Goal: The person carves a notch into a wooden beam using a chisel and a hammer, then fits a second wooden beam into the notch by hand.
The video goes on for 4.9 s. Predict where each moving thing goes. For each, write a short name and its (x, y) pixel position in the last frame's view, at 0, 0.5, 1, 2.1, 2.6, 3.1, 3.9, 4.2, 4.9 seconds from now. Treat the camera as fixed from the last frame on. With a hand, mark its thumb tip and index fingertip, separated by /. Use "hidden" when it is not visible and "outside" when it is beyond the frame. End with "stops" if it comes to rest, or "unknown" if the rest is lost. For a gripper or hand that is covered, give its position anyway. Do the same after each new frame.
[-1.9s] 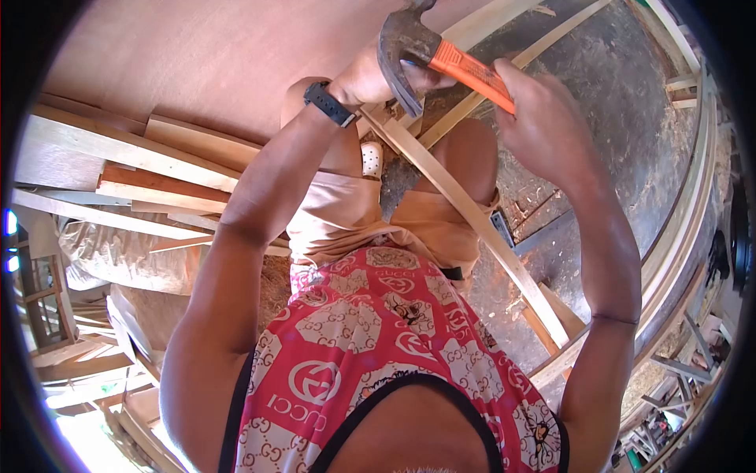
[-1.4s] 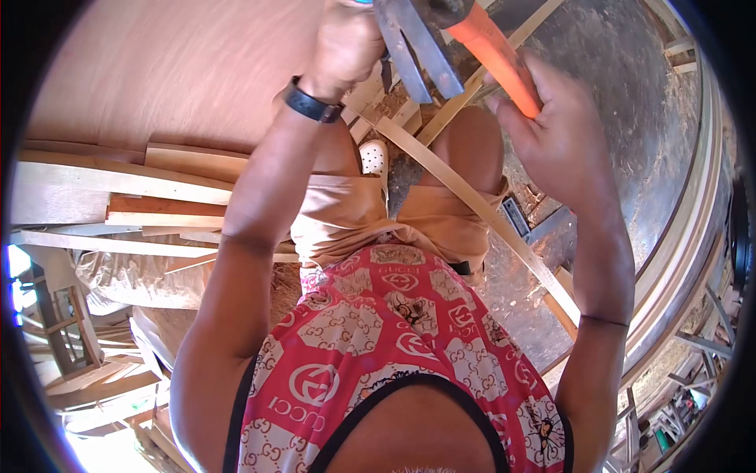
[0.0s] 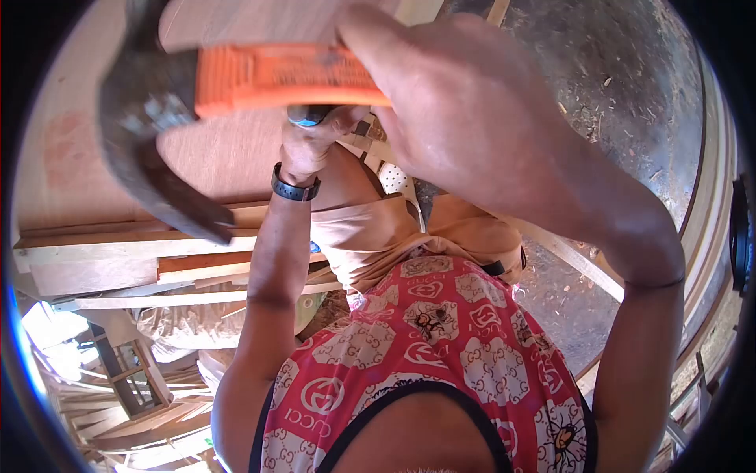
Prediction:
orange-handled claw hammer: (283, 80) (375, 100) (396, 50) (382, 116) (410, 102) (537, 166) (526, 161) (526, 167) (331, 54)
blue-handled chisel: (313, 116) (319, 126) (345, 59) (323, 104) (315, 114) (392, 41) (303, 110) (301, 126) (312, 119)
left hand: (346, 121)/(341, 86) (357, 131)/(354, 95) (378, 54)/(373, 66) (348, 115)/(350, 103) (362, 113)/(354, 100) (429, 42)/(427, 29) (338, 107)/(308, 97) (328, 111)/(307, 113) (341, 104)/(327, 102)
right hand: (387, 102)/(372, 71) (423, 109)/(412, 85) (441, 88)/(439, 59) (414, 115)/(416, 96) (461, 125)/(451, 100) (511, 168)/(515, 165) (504, 164)/(506, 163) (505, 170)/(507, 168) (425, 66)/(396, 32)

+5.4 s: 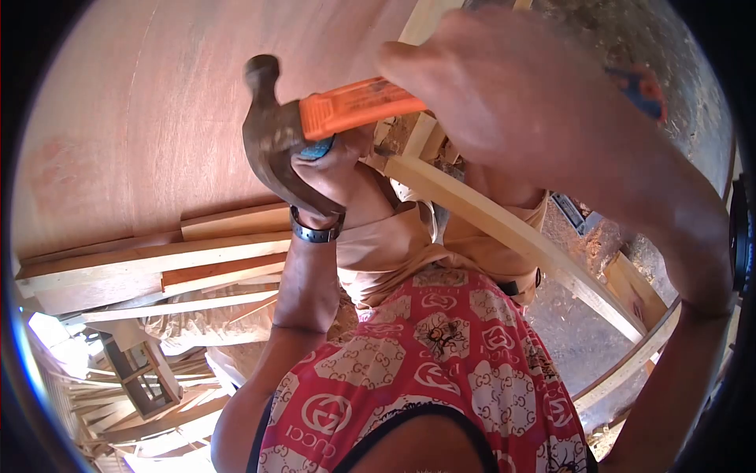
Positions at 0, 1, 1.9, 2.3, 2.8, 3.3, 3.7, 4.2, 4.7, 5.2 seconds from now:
orange-handled claw hammer: (378, 99) (430, 39) (413, 37) (380, 30) (360, 53) (384, 119) (373, 117) (308, 126) (370, 123) (540, 111)
blue-handled chisel: (324, 149) (360, 128) (339, 126) (329, 139) (316, 129) (357, 151) (313, 161) (315, 156) (360, 146) (345, 108)
left hand: (343, 128)/(331, 111) (415, 120)/(389, 107) (390, 95)/(367, 103) (377, 109)/(353, 120) (353, 99)/(341, 107) (343, 117)/(342, 122) (338, 146)/(340, 115) (343, 111)/(333, 109) (357, 138)/(339, 112) (388, 70)/(379, 90)
right hand: (465, 104)/(420, 68) (477, 100)/(490, 89) (461, 101)/(475, 92) (450, 96)/(469, 88) (450, 114)/(444, 90) (448, 113)/(428, 87) (437, 99)/(404, 73) (405, 100)/(411, 79) (412, 121)/(387, 87) (526, 149)/(538, 127)

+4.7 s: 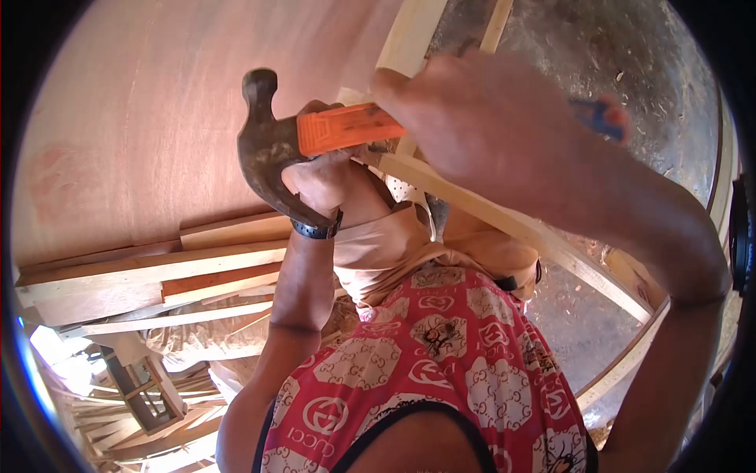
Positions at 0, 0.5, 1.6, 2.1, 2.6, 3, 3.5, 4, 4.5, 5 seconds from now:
orange-handled claw hammer: (366, 123) (530, 104) (616, 143) (577, 73) (556, 35) outside (548, 21) (531, 19) outside (544, 40)
blue-handled chisel: (357, 148) (340, 111) (460, 102) (413, 71) (428, 70) (431, 67) (436, 62) (434, 67) (435, 67) (429, 74)
left hand: (354, 140)/(334, 115) (380, 72)/(372, 92) (507, 80)/(487, 75) (443, 37)/(417, 34) (451, 42)/(428, 35) (455, 43)/(430, 36) (457, 47)/(433, 36) (454, 48)/(430, 38) stops
right hand: (408, 119)/(381, 87) (519, 141)/(529, 119) (593, 158)/(590, 132) (549, 89)/(548, 76) (523, 52)/(526, 43) (528, 10)/(528, 6) (540, 18)/(538, 10) (536, 36)/(523, 19) (553, 21)/(549, 8) (544, 84)/(537, 70)

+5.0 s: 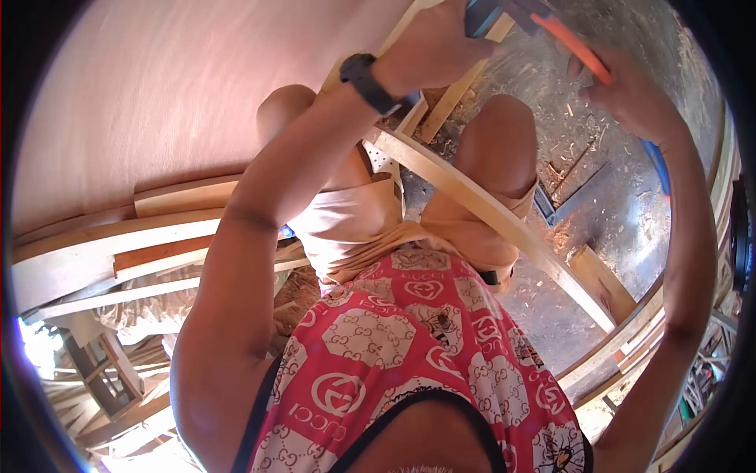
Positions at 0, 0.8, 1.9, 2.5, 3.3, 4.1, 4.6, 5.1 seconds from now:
orange-handled claw hammer: (585, 54) (631, 160) (631, 234) (622, 250) (611, 282) (596, 286) (579, 277) (586, 278)
blue-handled chisel: (451, 50) (480, 88) (469, 121) (484, 123) (483, 132) (473, 137) (492, 133) (476, 149)
left hand: (489, 33)/(465, 19) (542, 103)/(518, 74) (524, 142)/(518, 127) (539, 141)/(536, 133) (536, 155)/(535, 144) (521, 162)/(518, 152) (538, 189)/(540, 181) (532, 182)/(533, 174)
right hand: (572, 95)/(566, 79) (599, 171)/(601, 147) (574, 267)/(589, 216) (570, 263)/(584, 240) (556, 290)/(569, 281) (524, 284)/(539, 274) (526, 288)/(543, 277) (527, 290)/(548, 281)

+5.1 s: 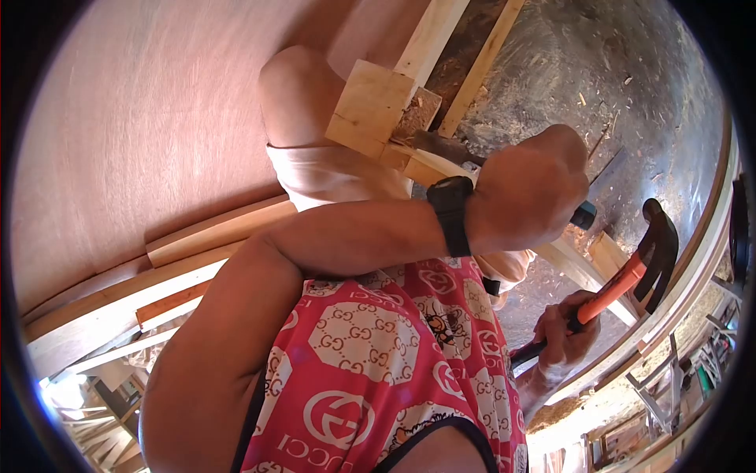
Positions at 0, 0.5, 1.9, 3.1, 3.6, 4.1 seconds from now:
orange-handled claw hammer: (606, 294) (617, 319) (589, 310) (559, 283) (613, 291) (586, 266)
blue-handled chisel: (496, 174) (502, 184) (481, 172) (474, 171) (506, 154) (542, 72)
left hand: (554, 206)/(555, 198) (553, 213)/(548, 212) (529, 207)/(530, 198) (519, 209)/(512, 192) (541, 243)/(501, 200) (610, 114)/(630, 99)
right hand: (550, 308)/(570, 299) (559, 318)/(580, 310) (536, 300)/(551, 293) (515, 288)/(524, 279) (561, 296)/(578, 288) (540, 276)/(555, 266)

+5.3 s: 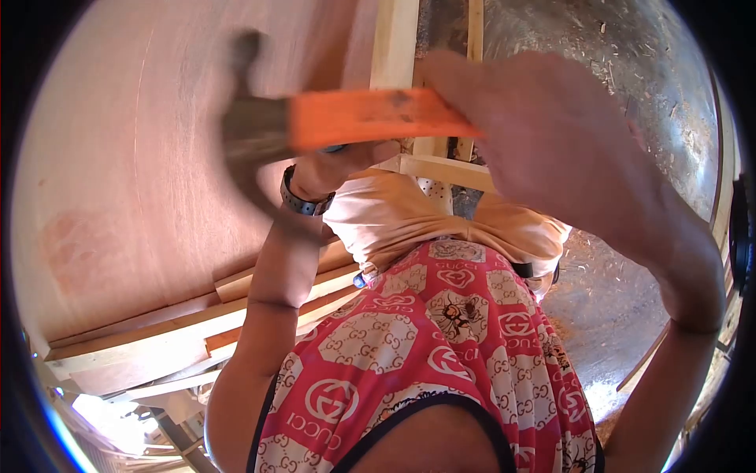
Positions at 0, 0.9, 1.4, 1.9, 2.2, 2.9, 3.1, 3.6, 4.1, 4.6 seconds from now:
orange-handled claw hammer: (378, 116) (585, 76) (592, 58) outside outside (627, 64) (525, 11) (599, 77) (584, 86) (550, 83)
blue-handled chisel: (339, 147) (376, 61) (402, 72) (408, 71) (422, 74) (413, 79) (412, 80) (364, 79) (388, 73) (354, 76)
left hand: (374, 151)/(377, 102) (397, 16)/(393, 12) (449, 16)/(436, 33) (451, 26)/(440, 18) (448, 35)/(435, 8) (435, 44)/(420, 23) (437, 36)/(418, 14) outside (433, 27)/(414, 43) (373, 43)/(369, 39)
right hand: (475, 116)/(456, 94) (558, 100)/(561, 74) (559, 71)/(563, 50) (531, 15)/(538, 3) (537, 17)/outside (525, 9)/(528, 1) (539, 48)/(534, 33) (581, 98)/(586, 81) (578, 111)/(584, 96) (558, 110)/(557, 86)

